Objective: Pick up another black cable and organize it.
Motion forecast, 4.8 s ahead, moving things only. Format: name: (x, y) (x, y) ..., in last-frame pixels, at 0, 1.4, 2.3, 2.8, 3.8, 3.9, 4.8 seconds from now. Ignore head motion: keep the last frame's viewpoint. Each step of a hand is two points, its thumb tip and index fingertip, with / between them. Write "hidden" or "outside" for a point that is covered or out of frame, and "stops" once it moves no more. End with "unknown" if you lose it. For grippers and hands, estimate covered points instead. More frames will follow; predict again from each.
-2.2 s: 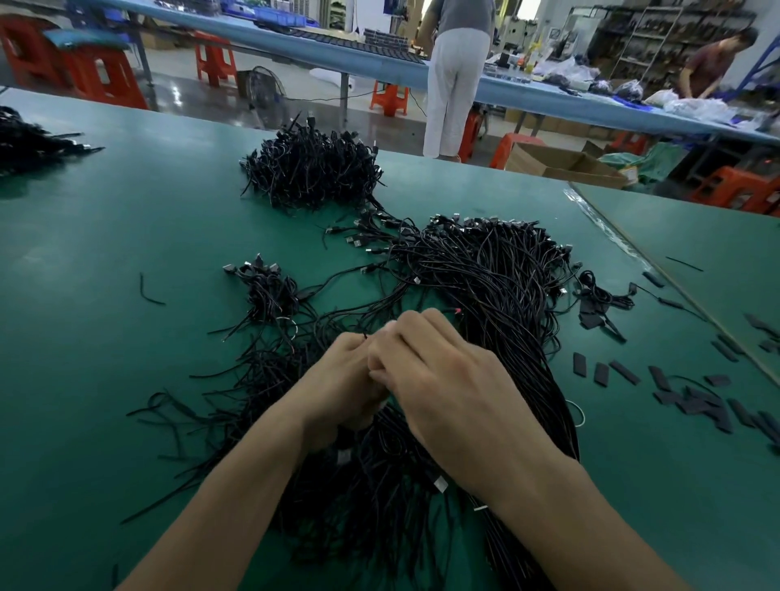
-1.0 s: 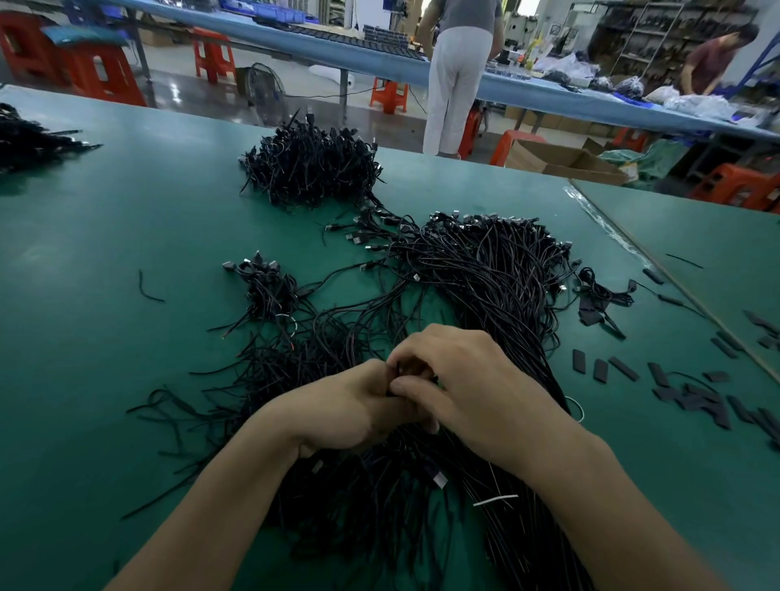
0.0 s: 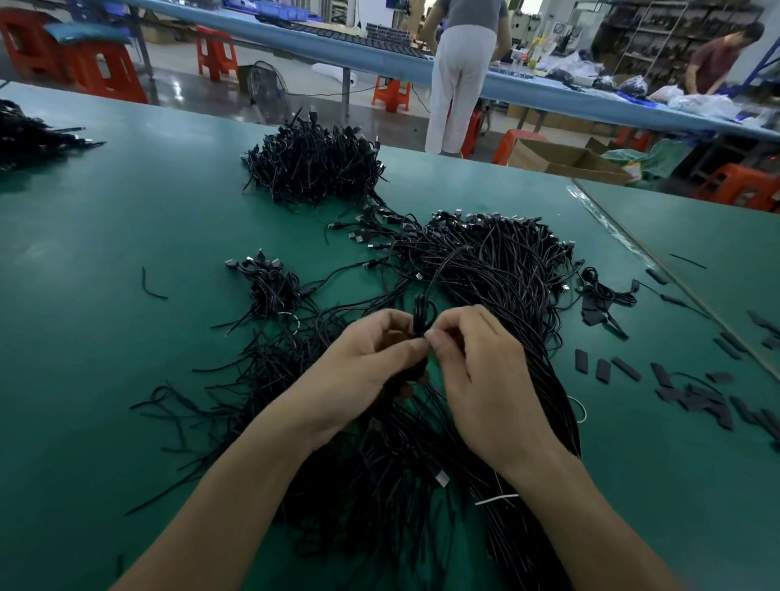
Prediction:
black USB cable: (417, 335) (418, 344) (412, 346) (411, 326) (423, 350) (426, 343) (395, 334)
left hand: (425, 346)/(423, 346) (427, 340)/(424, 334) (402, 346)/(436, 363) (390, 297)/(416, 352) (412, 353)/(450, 347) (437, 353)/(447, 344) (405, 327)/(402, 311)
right hand: (431, 327)/(426, 338) (433, 310)/(426, 319) (433, 304)/(426, 316) (423, 326)/(411, 320) (438, 324)/(425, 335) (439, 320)/(426, 331) (401, 350)/(402, 341)

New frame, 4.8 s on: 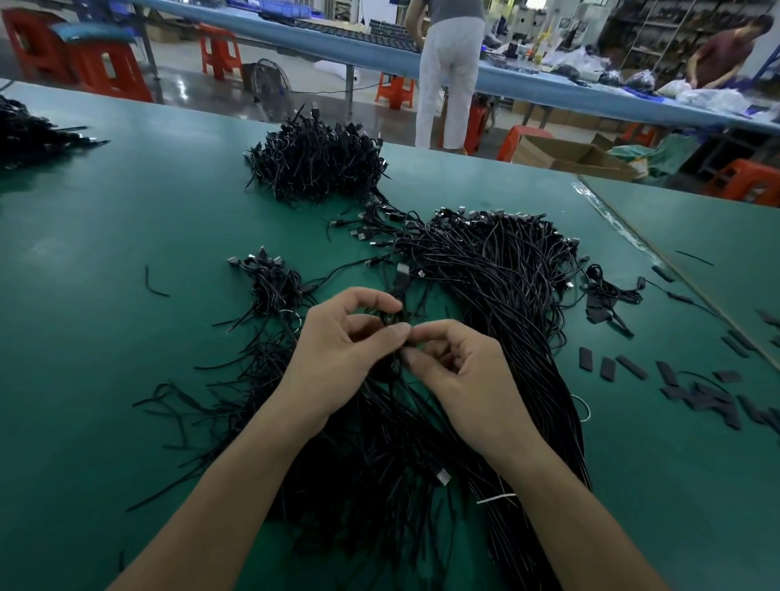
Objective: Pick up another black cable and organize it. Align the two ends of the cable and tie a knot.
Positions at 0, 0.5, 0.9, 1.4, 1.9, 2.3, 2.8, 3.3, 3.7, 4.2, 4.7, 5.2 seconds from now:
black USB cable: (395, 331) (286, 268) hidden hidden hidden hidden hidden hidden hidden hidden hidden hidden
black USB cable: hidden hidden hidden (467, 330) (451, 321) (446, 341) (450, 318) (390, 317) (386, 329) (412, 314) (435, 283) (428, 277)
left hand: (405, 325)/(402, 309) (305, 271)/(291, 251) (333, 271)/(336, 265) (381, 303)/(387, 294) (449, 333)/(451, 276) (456, 334)/(478, 293) (437, 288)/(442, 309) (385, 260)/(373, 291) (408, 283)/(422, 307) (426, 245)/(420, 281) (376, 264)/(383, 289) (422, 304)/(397, 301)
right hand: (402, 349)/(402, 339) (472, 373)/(474, 365) (440, 365)/(460, 364) (472, 330)/(458, 340) (459, 296)/(451, 322) (445, 326)/(445, 359) (478, 334)/(488, 368) (409, 308)/(403, 344) (380, 356)/(431, 403) (464, 318)/(449, 337) (529, 290)/(517, 325) (473, 302)/(456, 332)

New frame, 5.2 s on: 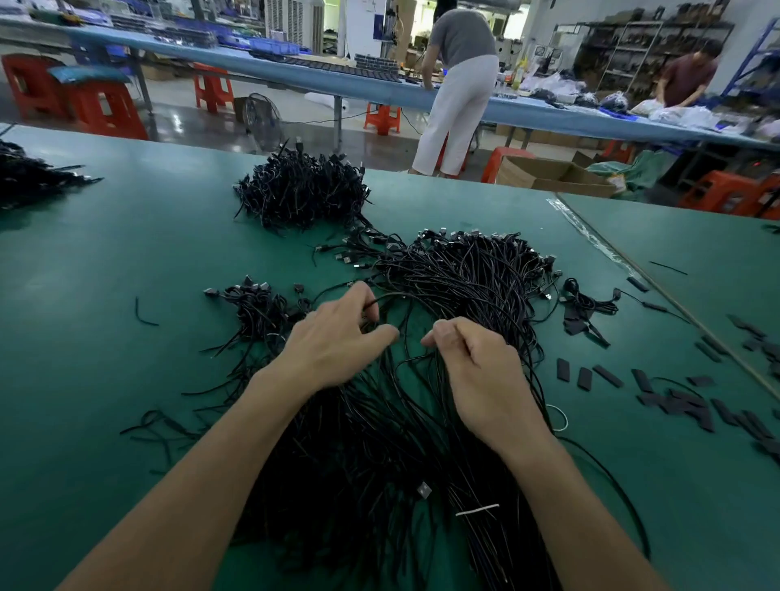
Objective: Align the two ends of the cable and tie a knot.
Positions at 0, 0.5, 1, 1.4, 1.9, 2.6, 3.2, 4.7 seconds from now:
black USB cable: (400, 297) (415, 331) (395, 354) (384, 349) (365, 356) (357, 347) (362, 362) (363, 373)
left hand: (397, 323)/(374, 321) (418, 305)/(417, 369) (399, 306)/(423, 338) (398, 310)/(379, 370) (366, 307)/(394, 299) (349, 294)/(397, 300) (385, 327)/(375, 378) (363, 300)/(399, 354)
right hand: (440, 320)/(427, 348) (440, 320)/(423, 339) (400, 356)/(398, 380) (414, 334)/(407, 355) (378, 362)/(384, 390) (369, 377)/(381, 408) (393, 340)/(397, 361) (374, 336)/(374, 345)

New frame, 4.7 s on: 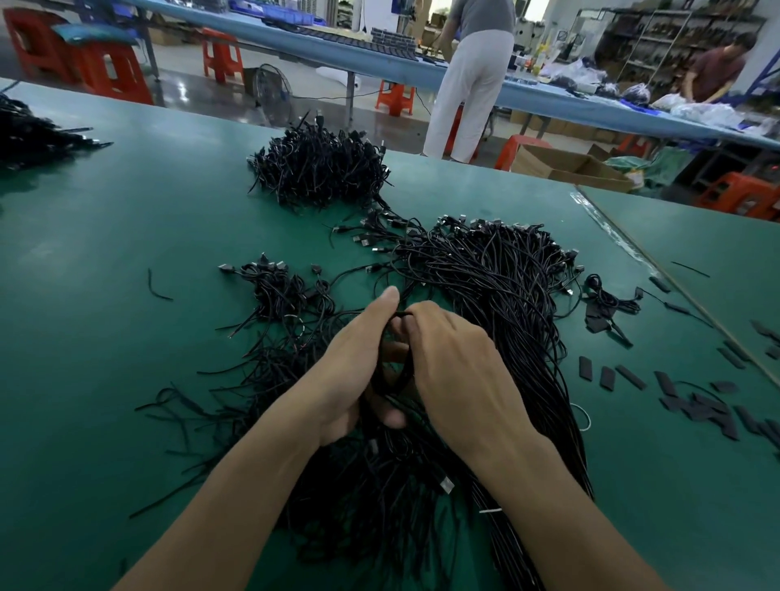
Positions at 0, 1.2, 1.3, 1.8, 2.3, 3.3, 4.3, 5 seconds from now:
black USB cable: (395, 363) (335, 292) (336, 291) (417, 331) (400, 314) (388, 365) (413, 389) (422, 303)
left hand: (399, 286)/(432, 345) (328, 260)/(332, 326) (325, 259)/(328, 324) (412, 298)/(429, 355) (379, 273)/(429, 293) (402, 342)/(384, 373) (438, 407)/(419, 419) (417, 316)/(426, 288)
right hand: (408, 325)/(407, 334) (332, 404)/(342, 412) (361, 383)/(364, 394) (430, 324)/(410, 304) (408, 329)/(410, 323) (394, 362)/(400, 362) (401, 368)/(410, 373) (439, 308)/(424, 328)

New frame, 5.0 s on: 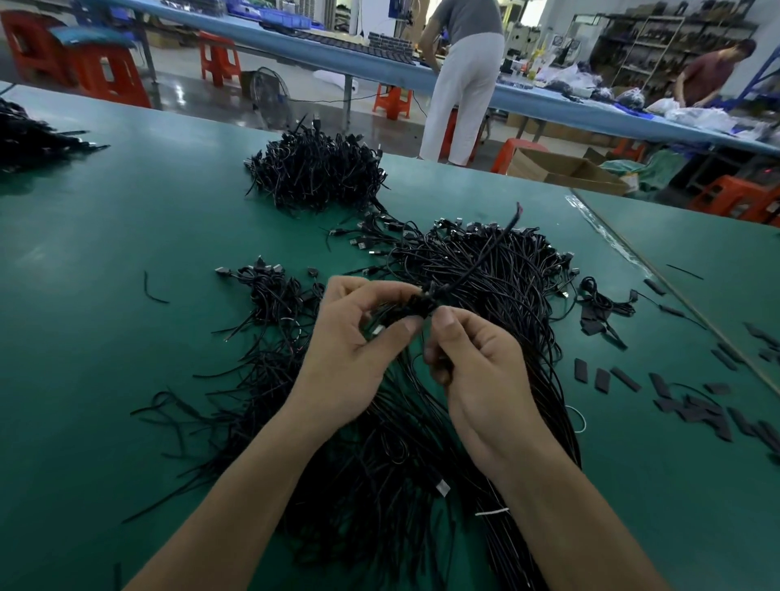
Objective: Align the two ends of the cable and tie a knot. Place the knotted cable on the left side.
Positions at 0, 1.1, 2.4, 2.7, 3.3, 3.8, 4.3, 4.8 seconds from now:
black USB cable: (417, 306) (429, 352) (447, 331) (417, 325) (405, 335) (295, 264) hidden hidden
left hand: (412, 319)/(421, 292) (408, 370)/(454, 324) (414, 350)/(446, 338) (384, 310)/(438, 320) (417, 350)/(421, 341) (310, 264)/(299, 277) (341, 286)/(345, 285) (426, 340)/(425, 317)
right hand: (434, 311)/(419, 331) (443, 315)/(430, 334) (447, 304)/(440, 318) (417, 328)/(408, 324) (420, 335)/(408, 368) (452, 385)/(470, 364) (451, 354)/(455, 371) (483, 312)/(475, 331)

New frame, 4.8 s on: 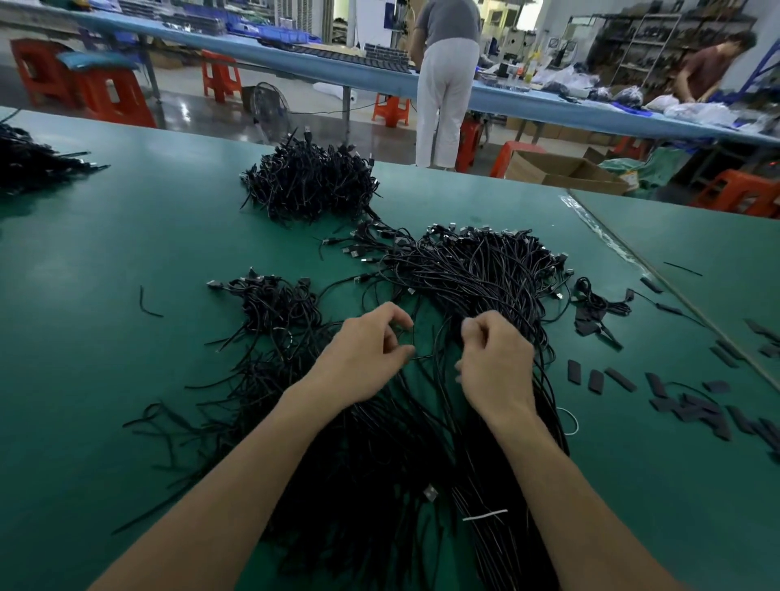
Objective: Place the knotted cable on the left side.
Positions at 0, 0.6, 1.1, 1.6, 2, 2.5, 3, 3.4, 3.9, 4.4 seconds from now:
black USB cable: (463, 331) (357, 248) (426, 317) (457, 304) (393, 368) (405, 346) (395, 346) (376, 353) (388, 376) (367, 362)
left hand: (413, 346)/(412, 323) (274, 241)/(335, 274) (436, 313)/(418, 324) (436, 322)/(415, 392) (385, 271)/(426, 283) (415, 293)/(397, 369) (400, 299)/(427, 329) (403, 308)/(387, 358) (408, 326)/(409, 381) (393, 313)/(351, 366)
right hand: (468, 316)/(461, 335) (432, 285)/(458, 369) (429, 304)/(422, 306) (502, 280)/(483, 301) (405, 363)/(417, 398) (421, 319)/(426, 340) (402, 360)/(413, 384) (420, 326)/(413, 357) (390, 368)/(398, 379) (391, 350)/(404, 350)

